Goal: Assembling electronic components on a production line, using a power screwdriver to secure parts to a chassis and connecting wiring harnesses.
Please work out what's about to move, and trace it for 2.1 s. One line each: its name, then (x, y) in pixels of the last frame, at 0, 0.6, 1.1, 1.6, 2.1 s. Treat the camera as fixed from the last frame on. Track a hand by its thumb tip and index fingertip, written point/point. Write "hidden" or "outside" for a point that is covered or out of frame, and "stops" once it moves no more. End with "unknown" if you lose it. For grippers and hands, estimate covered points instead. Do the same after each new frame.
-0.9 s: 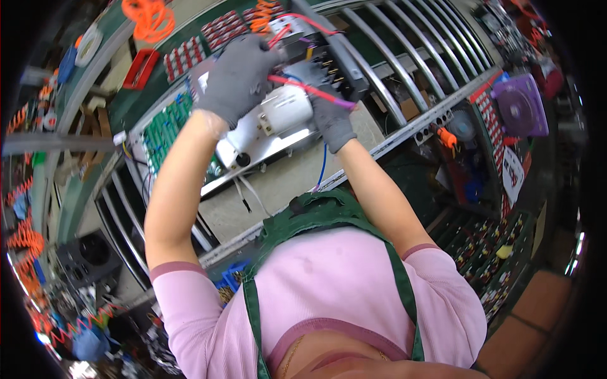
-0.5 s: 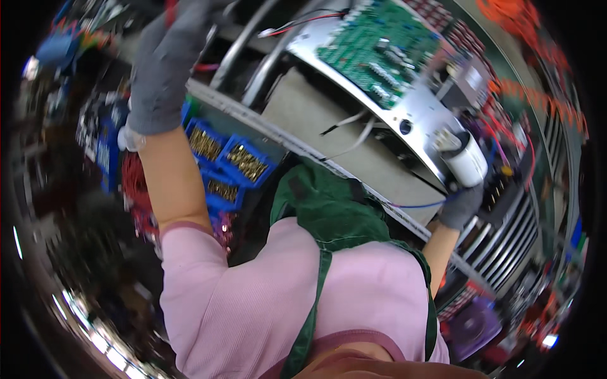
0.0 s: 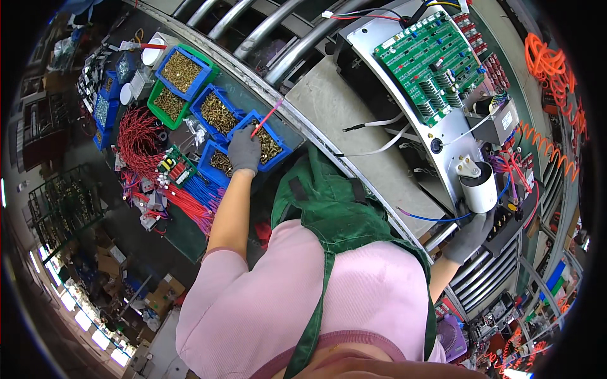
red wire with purple terminal sleeves: (259, 126) (321, 132) (473, 202) (485, 184) (487, 151)
left hand: (254, 134)/(251, 129) (335, 148)/(337, 135) (468, 213)/(470, 203) (484, 188)/(489, 174) (492, 174)/(494, 153)
right hand: (483, 207)/(487, 198) (426, 213)/(431, 194) (520, 234)/(527, 223) (515, 196)/(516, 183) (514, 177)/(513, 166)

